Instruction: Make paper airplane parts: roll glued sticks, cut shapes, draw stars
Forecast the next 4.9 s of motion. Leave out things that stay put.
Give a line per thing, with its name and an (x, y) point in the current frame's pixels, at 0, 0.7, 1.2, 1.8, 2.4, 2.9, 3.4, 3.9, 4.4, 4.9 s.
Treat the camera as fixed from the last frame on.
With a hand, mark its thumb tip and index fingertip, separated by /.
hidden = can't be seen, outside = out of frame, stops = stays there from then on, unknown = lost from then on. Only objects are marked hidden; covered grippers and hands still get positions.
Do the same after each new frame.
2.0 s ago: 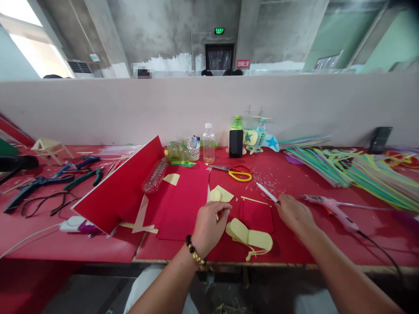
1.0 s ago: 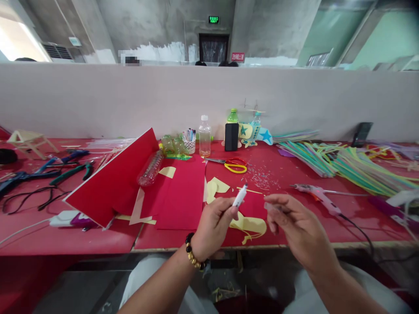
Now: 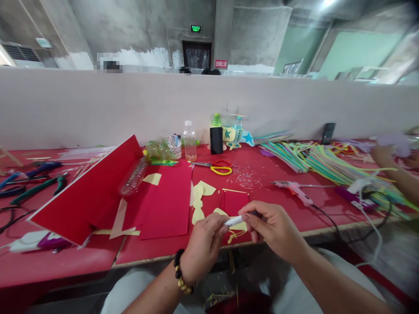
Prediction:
white marker with blue end: (234, 221) (220, 211) (217, 209) (207, 191) (169, 139) hidden hidden hidden hidden hidden
patterned paper cup of markers: (175, 150) (175, 150) (175, 150) (175, 150) (175, 150) (176, 150) (175, 145) (173, 145) (205, 164) (229, 173)
left hand: (227, 227)/(232, 230) (217, 220)/(214, 205) (211, 211)/(213, 204) (193, 189)/(197, 190) (170, 133)/(167, 130) (176, 149)/(173, 148) (174, 146)/(170, 139) (173, 141)/(170, 139) (203, 168)/(202, 169) (229, 178)/(227, 178)
right hand: (242, 215)/(240, 221) (238, 203)/(239, 211) (233, 203)/(238, 213) (225, 186)/(220, 189) (239, 170)/(238, 166) (238, 171)/(237, 167) (238, 169)/(238, 166) (238, 171)/(238, 167) (233, 173)/(232, 168) (244, 163)/(241, 163)

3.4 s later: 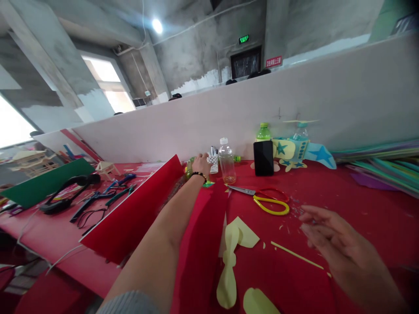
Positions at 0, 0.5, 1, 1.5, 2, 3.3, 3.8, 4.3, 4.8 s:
patterned paper cup of markers: (213, 163) (211, 162) (245, 200) (288, 224) (282, 222) (286, 230) (287, 232) (287, 232) (282, 229)
purple marker: hidden hidden hidden (317, 214) (337, 216) (305, 218) (304, 221) (308, 223) (302, 222)
left hand: (212, 164)/(209, 157) (212, 159)/(208, 156) (241, 205)/(239, 205) (286, 234)/(282, 233) (278, 234)/(276, 234) (281, 244)/(278, 242) (283, 249)/(279, 244) (282, 247)/(280, 244) (281, 240)/(273, 236)
right hand: (305, 225)/(305, 213) (305, 228)/(305, 214) (294, 228)/(291, 216) (322, 219)/(313, 214) (365, 211)/(365, 209) (310, 227)/(307, 205) (308, 229)/(305, 210) (304, 228)/(300, 212) (307, 229)/(312, 220)

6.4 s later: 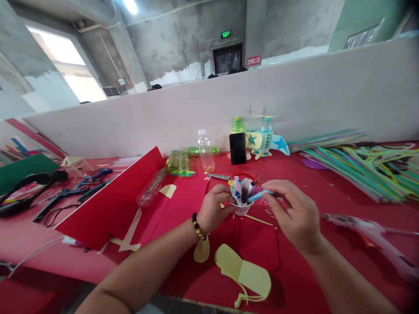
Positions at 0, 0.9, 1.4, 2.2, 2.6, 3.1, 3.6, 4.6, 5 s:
patterned paper cup of markers: (242, 200) (245, 198) (243, 197) (243, 198) (243, 197) (246, 200) (241, 195) (221, 181) (220, 180)
white marker with green end: hidden hidden hidden hidden hidden hidden (268, 185) (272, 210) (259, 223)
left hand: (241, 207)/(237, 206) (240, 210)/(239, 208) (240, 209)/(238, 207) (240, 208)/(238, 208) (241, 209)/(239, 209) (244, 214)/(244, 212) (243, 211)/(238, 206) (222, 182)/(219, 173) (243, 216)/(245, 208)
right hand: (269, 194)/(266, 189) (262, 194)/(258, 187) (262, 194)/(257, 186) (257, 201)/(250, 196) (258, 200)/(251, 197) (249, 204)/(248, 196) (292, 180)/(290, 178) (263, 191)/(262, 185) (246, 217)/(245, 212)

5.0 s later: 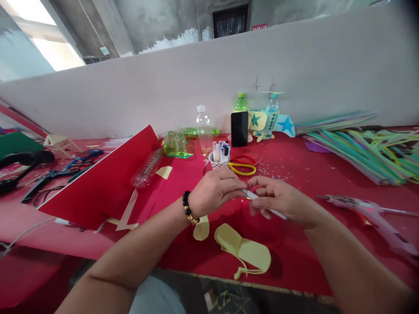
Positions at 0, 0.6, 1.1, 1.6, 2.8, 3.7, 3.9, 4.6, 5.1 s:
white marker with green end: (263, 203) (255, 192) (280, 177) (274, 175) (253, 173) (305, 233) (298, 234) (318, 239) (280, 289)
folded yellow paper tail cutout: (242, 247) (242, 247) (242, 247) (242, 247) (242, 247) (255, 261) (259, 266) (257, 263) (239, 261)
left hand: (247, 197)/(249, 189) (242, 189)/(241, 187) (227, 171)/(228, 173) (259, 203)/(254, 206) (250, 195)/(243, 200) (260, 288)/(260, 252) (266, 295)/(262, 250) (264, 296)/(259, 249) (179, 269)/(181, 244)
right hand: (250, 198)/(248, 192) (262, 191)/(261, 200) (275, 173)/(273, 175) (273, 172)/(273, 171) (264, 178)/(266, 170) (292, 227)/(280, 220) (277, 226)/(277, 231) (292, 228)/(288, 227) (261, 287)/(253, 267)

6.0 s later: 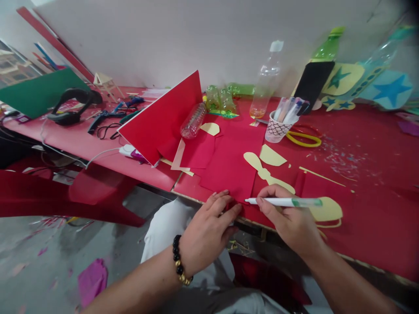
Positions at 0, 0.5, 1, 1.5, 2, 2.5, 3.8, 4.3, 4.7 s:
white marker with green end: (284, 202) (317, 209) outside (361, 218) outside outside (361, 211) stops
folded yellow paper tail cutout: (317, 210) (317, 210) (317, 210) (309, 210) (349, 197) (353, 195) (327, 179) stops
thin yellow paper offcut strip: (317, 235) (317, 235) (317, 235) (329, 234) (343, 233) (358, 232) (356, 221) (371, 230) (371, 230)
left hand: (234, 226)/(242, 208) (235, 225)/(242, 206) (242, 219)/(247, 198) (320, 259)/(324, 234) (345, 234)/(357, 210) (343, 214)/(348, 202) (329, 249)/(324, 249) outside (316, 213)/(331, 202)
right hand: (259, 197)/(261, 202) (286, 196)/(285, 194) (392, 228)/(401, 215) (337, 215)/(341, 203) (386, 208)/outside (379, 207)/(404, 199) (347, 210)/(349, 198) (344, 207)/(351, 200) (336, 211)/(346, 198)

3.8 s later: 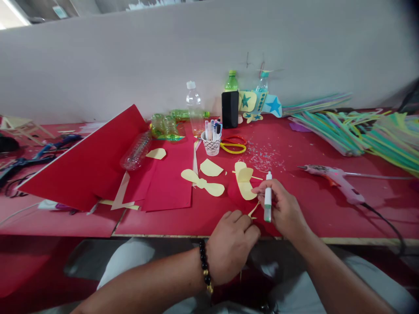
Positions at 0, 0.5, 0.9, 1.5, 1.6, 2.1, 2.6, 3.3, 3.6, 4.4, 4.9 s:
white marker with green end: (268, 198) (269, 197) (269, 198) (271, 238) (275, 243) (285, 193) (278, 193) (279, 193) (277, 193) (281, 195) (274, 196)
thin yellow paper offcut strip: (253, 211) (251, 216) (251, 216) (254, 219) (255, 222) hidden hidden hidden hidden hidden hidden
left hand: (256, 238)/(254, 239) (266, 297)/(279, 297) (241, 211)/(250, 197) (241, 212)/(249, 203) (241, 212)/(249, 204) (244, 215)/(251, 205) stops
right hand: (262, 200)/(259, 191) (261, 198)/(262, 191) (257, 203)/(260, 191) (263, 234)/(261, 236) (266, 244)/(264, 241) (263, 188)/(263, 191) (258, 190)/(258, 192) (260, 190)/(259, 193) (258, 190)/(258, 192) (260, 192)/(260, 196) (255, 195)/(254, 198)

